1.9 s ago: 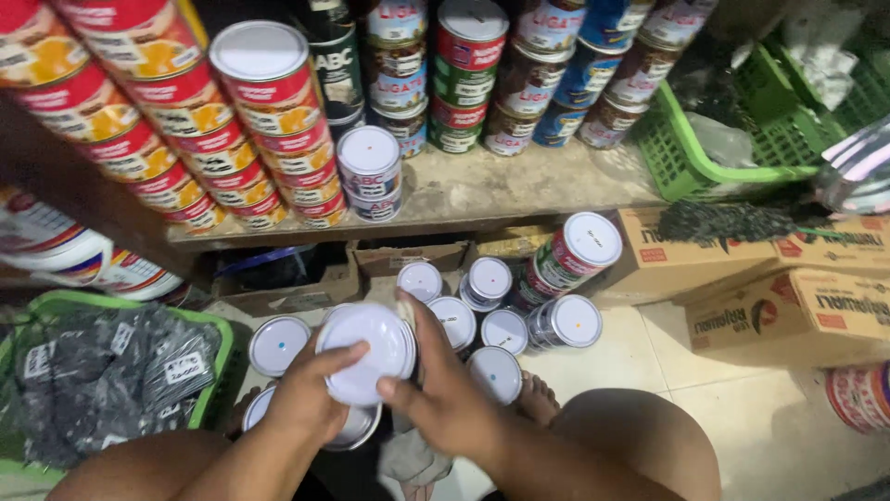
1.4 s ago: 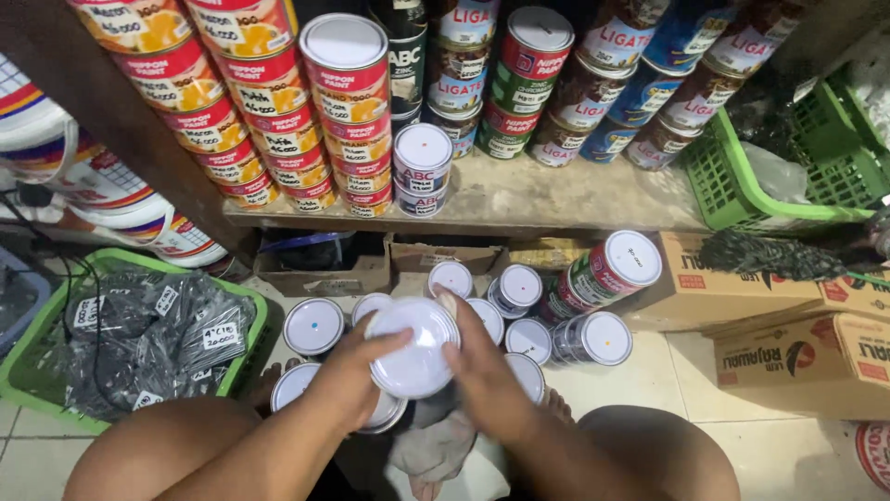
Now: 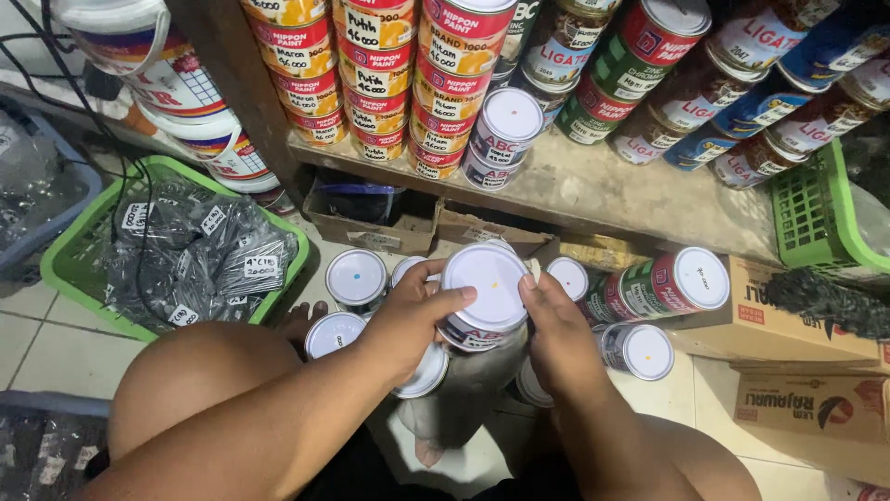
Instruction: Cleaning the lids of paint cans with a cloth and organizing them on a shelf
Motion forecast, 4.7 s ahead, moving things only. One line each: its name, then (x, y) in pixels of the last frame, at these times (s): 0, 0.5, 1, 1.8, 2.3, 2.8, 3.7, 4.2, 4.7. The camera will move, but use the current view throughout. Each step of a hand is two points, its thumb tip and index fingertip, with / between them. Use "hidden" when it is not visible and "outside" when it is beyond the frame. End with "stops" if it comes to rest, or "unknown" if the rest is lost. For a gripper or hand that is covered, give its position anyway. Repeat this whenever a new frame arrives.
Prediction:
ABC paint can with yellow dot on lid: (484, 294) (440, 250) (464, 263) (514, 207) (549, 132) (543, 88) (534, 93) stops
stained beige cloth: (456, 394) (495, 374) (483, 376) (512, 332) stops
left hand: (471, 292)/(454, 271) (425, 242)/(413, 236) (450, 252)/(431, 244) (498, 196)/(472, 180) (507, 164)/(493, 134) (492, 172)/(491, 115) (493, 174)/(484, 127) stops
right hand: (531, 278)/(517, 269) (551, 294)/(544, 299) (524, 294)/(525, 268) (498, 252)/(550, 193) (524, 172)/(584, 137) (521, 123)/(572, 78) (512, 124)/(569, 70) (509, 140)/(562, 74) (506, 138)/(582, 67)

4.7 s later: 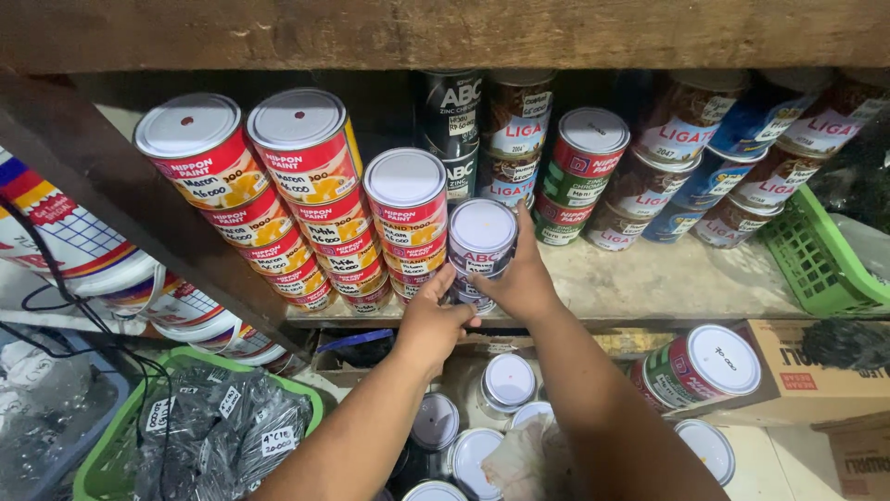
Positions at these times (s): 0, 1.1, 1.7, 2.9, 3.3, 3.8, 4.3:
ABC paint can with red dot on lid: (508, 381) (508, 381) (506, 378) (508, 358) (522, 368) (569, 453) outside
left hand: (474, 309)/(448, 268) (486, 369)/(473, 359) (482, 366)/(476, 374) (506, 362)/(489, 342) (503, 366)/(480, 334) (515, 431)/(497, 405) outside/(511, 471)
right hand: (471, 278)/(521, 200) (538, 359)/(545, 345) (531, 340)/(531, 363) (514, 331)/(531, 335) (553, 332)/(543, 332) (590, 382)/(571, 365) (566, 440)/(503, 448)

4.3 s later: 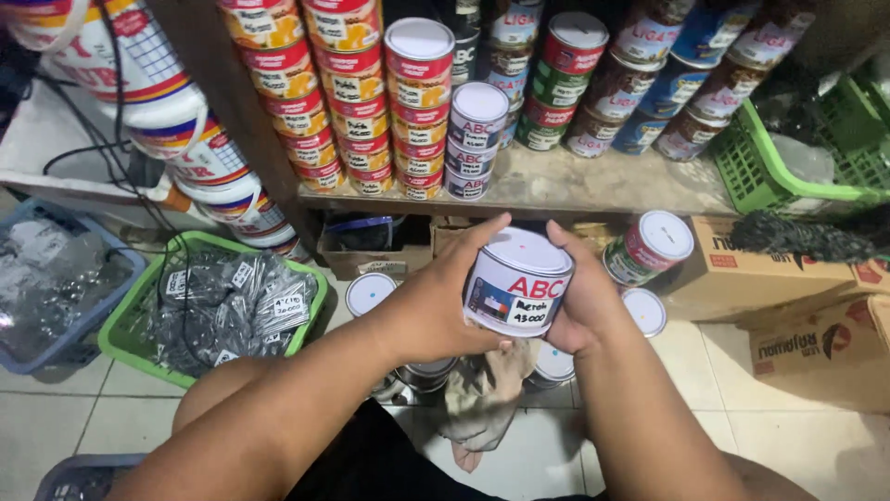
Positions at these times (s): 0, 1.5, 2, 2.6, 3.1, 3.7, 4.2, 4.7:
ABC paint can with red dot on lid: (516, 283) (461, 230) (451, 236) (478, 237) (476, 250) (458, 254) (460, 257) (473, 255)
stained beige cloth: (483, 392) (479, 342) (478, 327) (491, 353) (485, 360) (492, 356) (474, 365) (477, 290)
left hand: (508, 343)/(505, 213) (465, 266)/(445, 209) (454, 273)/(449, 222) (464, 284)/(468, 231) (486, 302)/(471, 215) (468, 282)/(466, 221) (472, 293)/(464, 222) (478, 286)/(474, 224)
right hand: (543, 220)/(495, 240) (488, 257)/(496, 219) (452, 252)/(491, 204) (464, 264)/(527, 199) (469, 293)/(512, 204) (437, 273)/(482, 186) (444, 291)/(485, 204) (417, 322)/(455, 226)

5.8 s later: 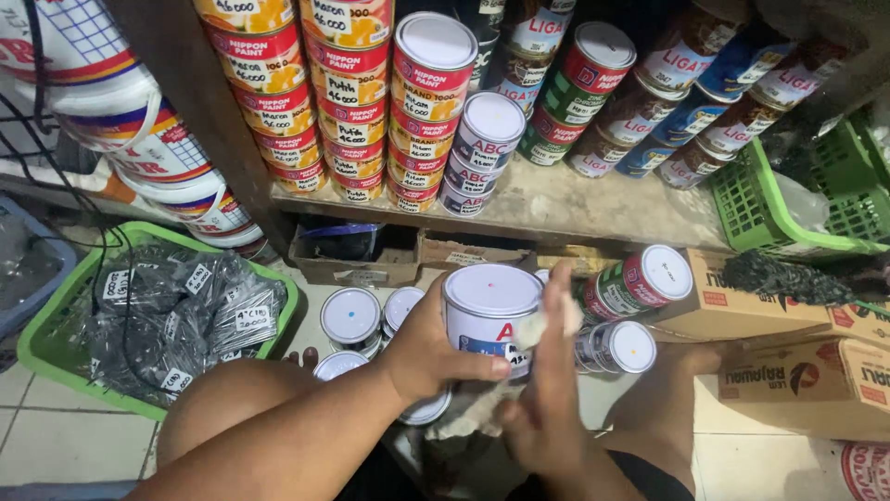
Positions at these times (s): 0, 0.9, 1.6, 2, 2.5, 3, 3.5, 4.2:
ABC paint can with red dot on lid: (492, 319) (499, 327) (481, 314) (479, 308) (483, 319) (472, 303) (456, 294) (470, 304)
stained beige cloth: (484, 404) (479, 420) (526, 337) (481, 397) (483, 419) (469, 408) (473, 399) (483, 402)
left hand: (505, 366)/(494, 279) (502, 362)/(492, 277) (487, 335)/(461, 265) (445, 285)/(453, 267) (449, 290)/(465, 296) (459, 287)/(454, 292) (454, 282)/(438, 281) (492, 350)/(440, 252)
right hand: (513, 408)/(558, 281) (514, 356)/(521, 296) (485, 363)/(542, 292) (546, 333)/(547, 299) (540, 330)/(541, 315) (511, 325)/(519, 320) (506, 332)/(509, 324) (520, 323)/(529, 300)

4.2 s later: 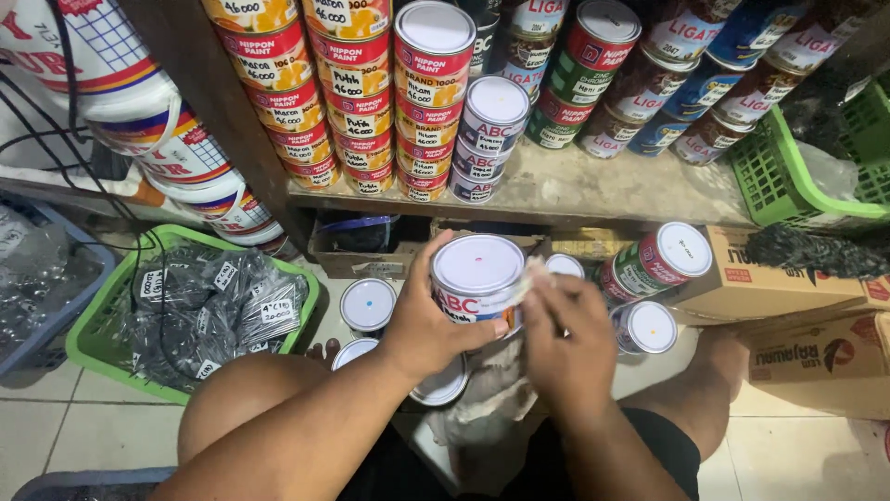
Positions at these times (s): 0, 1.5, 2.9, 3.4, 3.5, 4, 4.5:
ABC paint can with red dot on lid: (478, 284) (489, 299) (487, 284) (488, 286) (488, 282) (498, 283) (499, 287)
stained beige cloth: (494, 379) (479, 391) (491, 360) (502, 353) (501, 350) (497, 361) (476, 391)
left hand: (501, 328)/(447, 236) (466, 319)/(498, 285) (468, 308)/(498, 273) (465, 302)/(500, 268) (471, 302)/(500, 271) (475, 305)/(500, 274) (486, 310)/(490, 267)
right hand: (528, 301)/(536, 277) (531, 297)/(532, 293) (514, 300)/(517, 294) (519, 277)/(525, 274) (516, 283)/(522, 280) (518, 289)/(519, 291) (506, 296)/(507, 280)

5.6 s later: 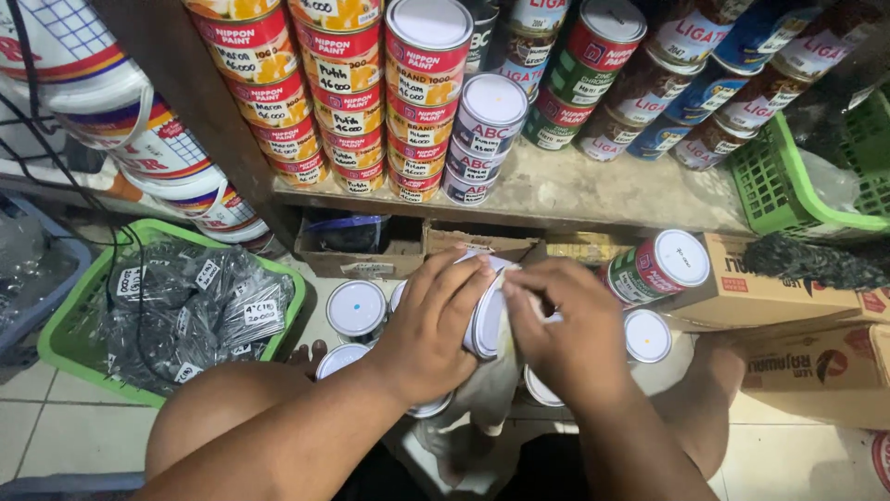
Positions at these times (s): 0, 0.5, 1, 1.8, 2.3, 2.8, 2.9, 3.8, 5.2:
ABC paint can with red dot on lid: (483, 302) (481, 286) (479, 286) (489, 328) (488, 345) (490, 361) (492, 349) (466, 323) (559, 283)
stained beige cloth: (481, 392) (483, 396) (482, 399) (490, 407) (486, 430) (469, 437) (475, 425) (505, 341) (616, 224)
left hand: (461, 323)/(493, 268) (470, 305)/(490, 283) (498, 328)/(449, 242) (487, 365)/(477, 269) (472, 360)/(495, 299) (474, 378)/(493, 293) (476, 381)/(486, 281) (487, 367)/(454, 271) (576, 310)/(513, 236)
right hand: (511, 286)/(508, 279) (527, 309)/(530, 309) (537, 334)/(527, 332) (588, 328)/(570, 247) (579, 378)/(564, 253) (605, 308)/(544, 239) (596, 307)/(539, 247) (469, 425)/(532, 314) (613, 334)/(608, 226)

